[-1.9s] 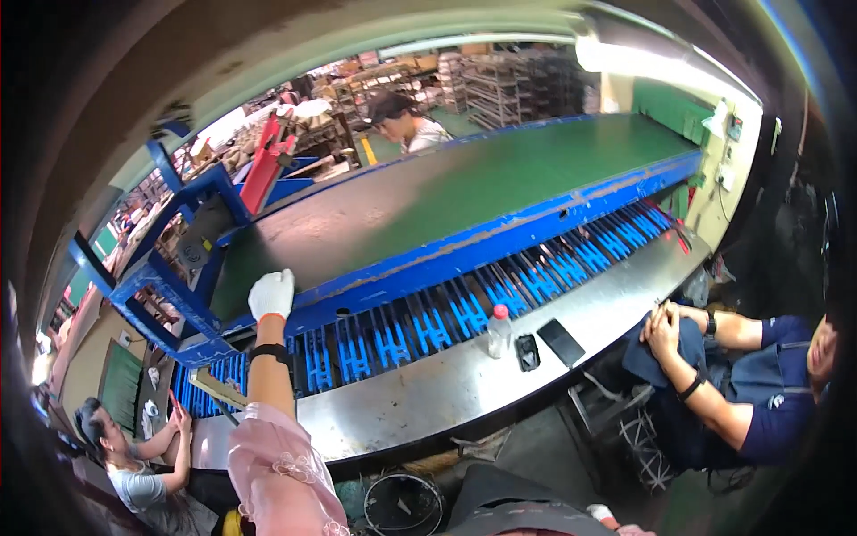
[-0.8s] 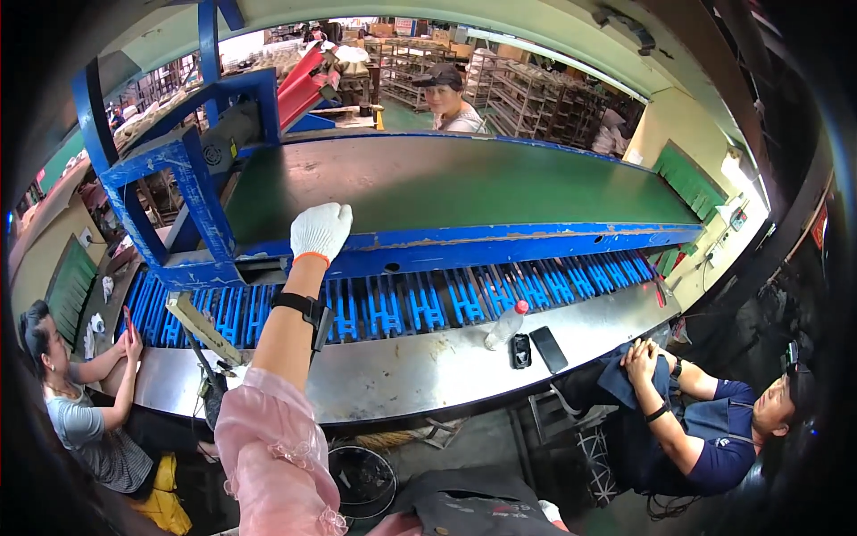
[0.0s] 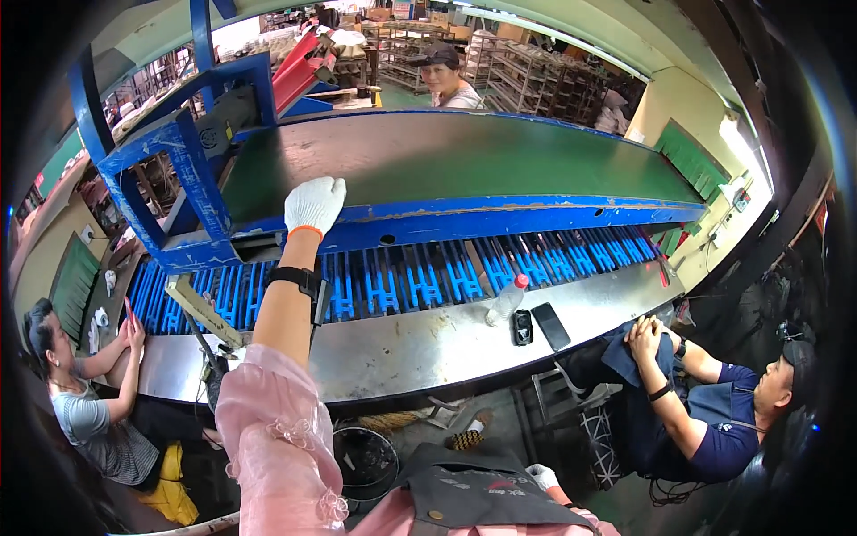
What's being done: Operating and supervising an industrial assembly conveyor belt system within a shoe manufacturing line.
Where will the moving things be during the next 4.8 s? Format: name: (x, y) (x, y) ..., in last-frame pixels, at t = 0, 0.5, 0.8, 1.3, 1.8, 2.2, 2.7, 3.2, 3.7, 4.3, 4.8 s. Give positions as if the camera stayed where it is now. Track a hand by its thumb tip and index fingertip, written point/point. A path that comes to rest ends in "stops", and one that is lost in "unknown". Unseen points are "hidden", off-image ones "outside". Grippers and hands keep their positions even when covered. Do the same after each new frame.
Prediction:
left hand: (339, 182)/(330, 195) (340, 184)/(329, 198) (340, 180)/(328, 194) (343, 184)/(329, 198) (338, 187)/(325, 201) (342, 189)/(329, 202) (338, 184)/(324, 198) (340, 187)/(326, 200) (326, 185)/(311, 196) (339, 189)/(329, 196) (340, 186)/(326, 199)
right hand: (522, 476)/(525, 476) (516, 481)/(516, 482) (516, 485)/(516, 485) (515, 482)/(515, 483) (509, 484)/(510, 483) (506, 485)/(509, 485) (508, 482)/(507, 481) (513, 468)/(513, 472) (543, 426)/(540, 419) (572, 350)/(576, 330) (514, 495)/(511, 493)

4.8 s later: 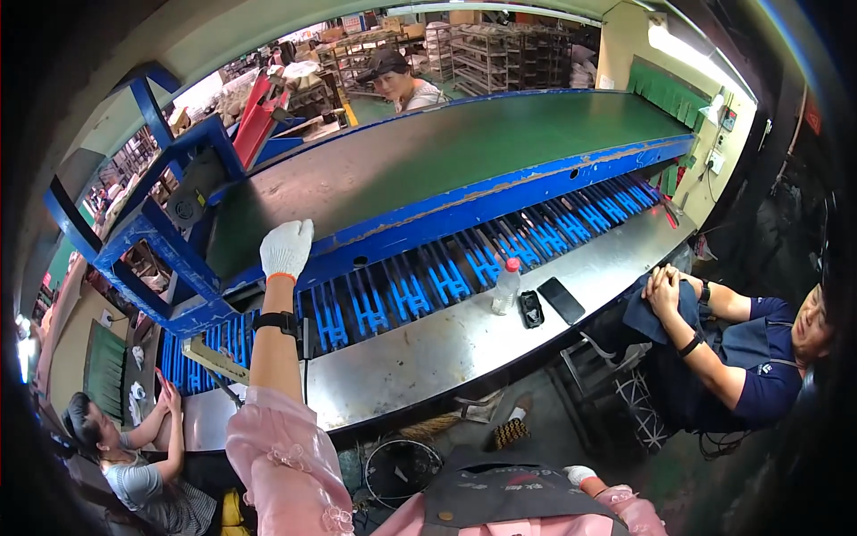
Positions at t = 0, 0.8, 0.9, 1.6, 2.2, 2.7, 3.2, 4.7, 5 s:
right hand: (561, 476)/(558, 474) (549, 468)/(554, 465) (548, 468)/(553, 465) (552, 465)/(554, 463) (549, 466)/(552, 465) (549, 463)/(551, 463) (545, 463)/(547, 462) (531, 355)/(531, 355) (577, 470)/(575, 467)

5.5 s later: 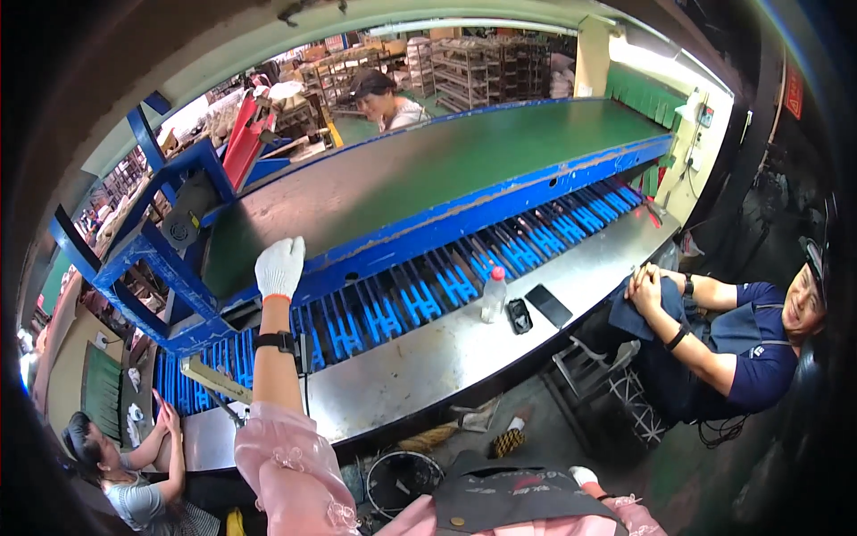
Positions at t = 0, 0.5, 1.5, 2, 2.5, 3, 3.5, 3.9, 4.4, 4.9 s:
left hand: (303, 241)/(296, 254) (289, 235)/(281, 243) (297, 241)/(289, 256) (299, 242)/(290, 257) (295, 242)/(286, 258) (294, 242)/(286, 258) (298, 242)/(290, 256) (293, 240)/(287, 254) (277, 240)/(269, 248) (283, 238)/(278, 246)
right hand: (566, 476)/(567, 476) (558, 479)/(557, 481) (565, 478)/(565, 476) (563, 481)/(562, 477) (560, 483)/(561, 479) (561, 484)/(561, 480) (559, 488)/(561, 483) (558, 482)/(558, 482) (554, 483)/(553, 484) (568, 389)/(571, 370)

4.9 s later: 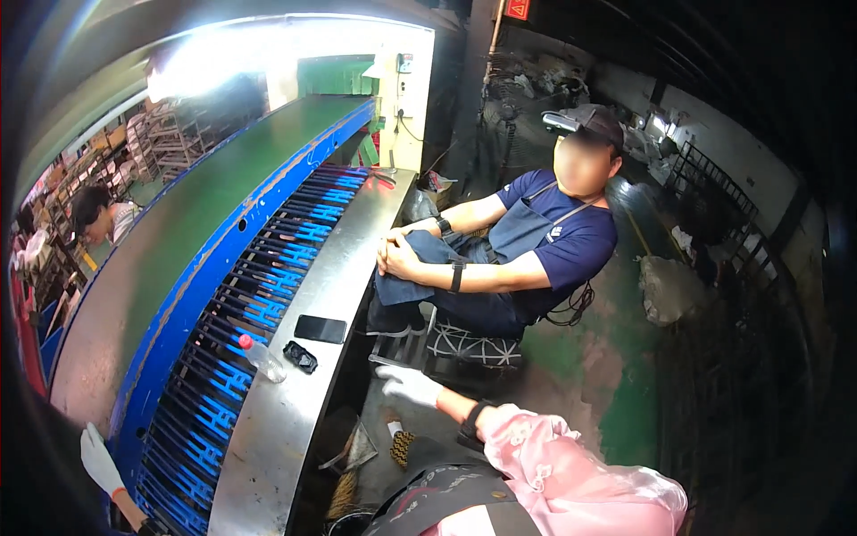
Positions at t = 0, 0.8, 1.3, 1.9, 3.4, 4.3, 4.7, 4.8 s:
left hand: (89, 426)/(92, 435) (89, 425)/(90, 431) (96, 428)/(100, 440) (89, 427)/(95, 441) (126, 339)/(127, 339) (113, 402)/(112, 409) (115, 405)/(112, 406) (115, 410)/(111, 410)
right hand: (390, 390)/(379, 372) (308, 288)/(307, 254) (297, 286)/(290, 259) (180, 334)/(179, 291) (427, 412)/(420, 409) (466, 427)/(464, 425) unknown

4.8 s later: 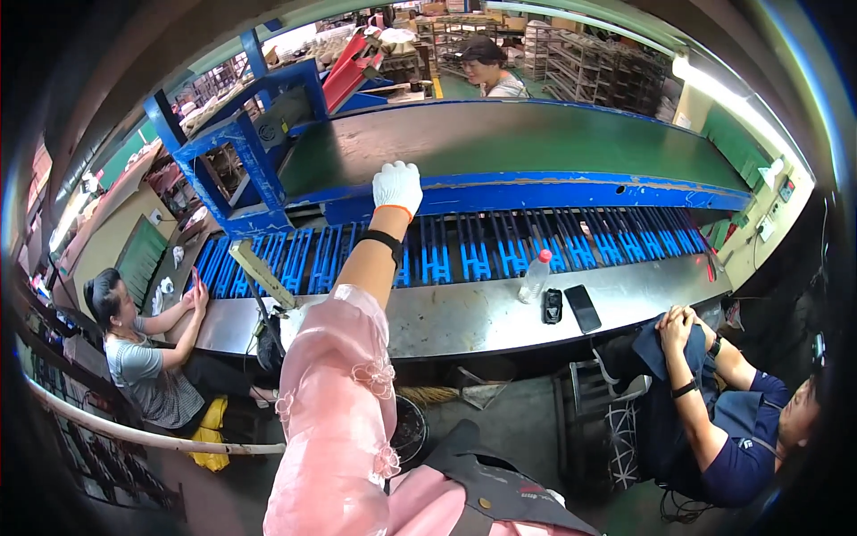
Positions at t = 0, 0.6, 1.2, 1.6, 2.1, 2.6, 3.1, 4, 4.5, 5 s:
left hand: (410, 179)/(405, 176) (410, 176)/(405, 177) (397, 169)/(392, 173) (401, 172)/(399, 172) (398, 168)/(395, 168) (374, 156)/(368, 150) (380, 158)/(374, 155) (382, 161)/(377, 158) stops

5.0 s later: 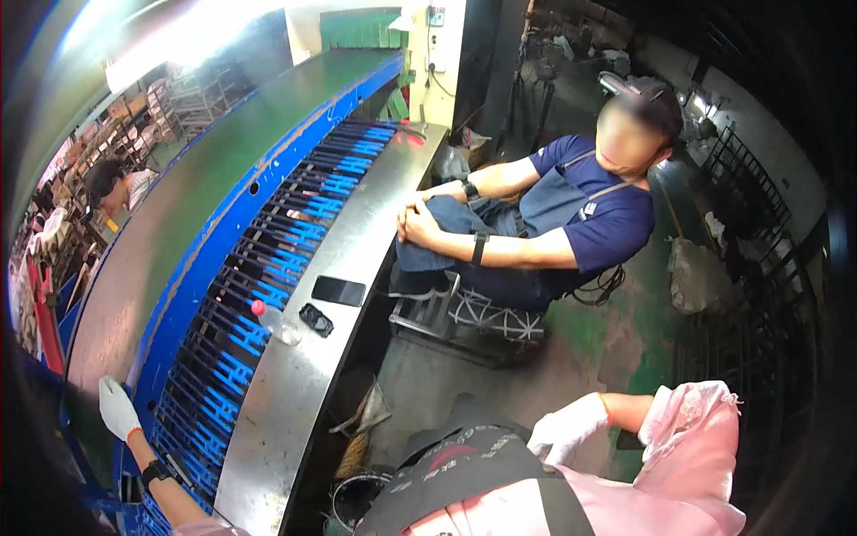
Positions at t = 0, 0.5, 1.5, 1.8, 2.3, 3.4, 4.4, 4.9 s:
right hand: (547, 477)/(546, 465) (550, 480)/(543, 473) (555, 483)/(548, 476) (551, 478)/(548, 472) (571, 450)/(559, 447) (573, 429)/(553, 427) (569, 449)/(558, 446) (574, 445)/(566, 442)

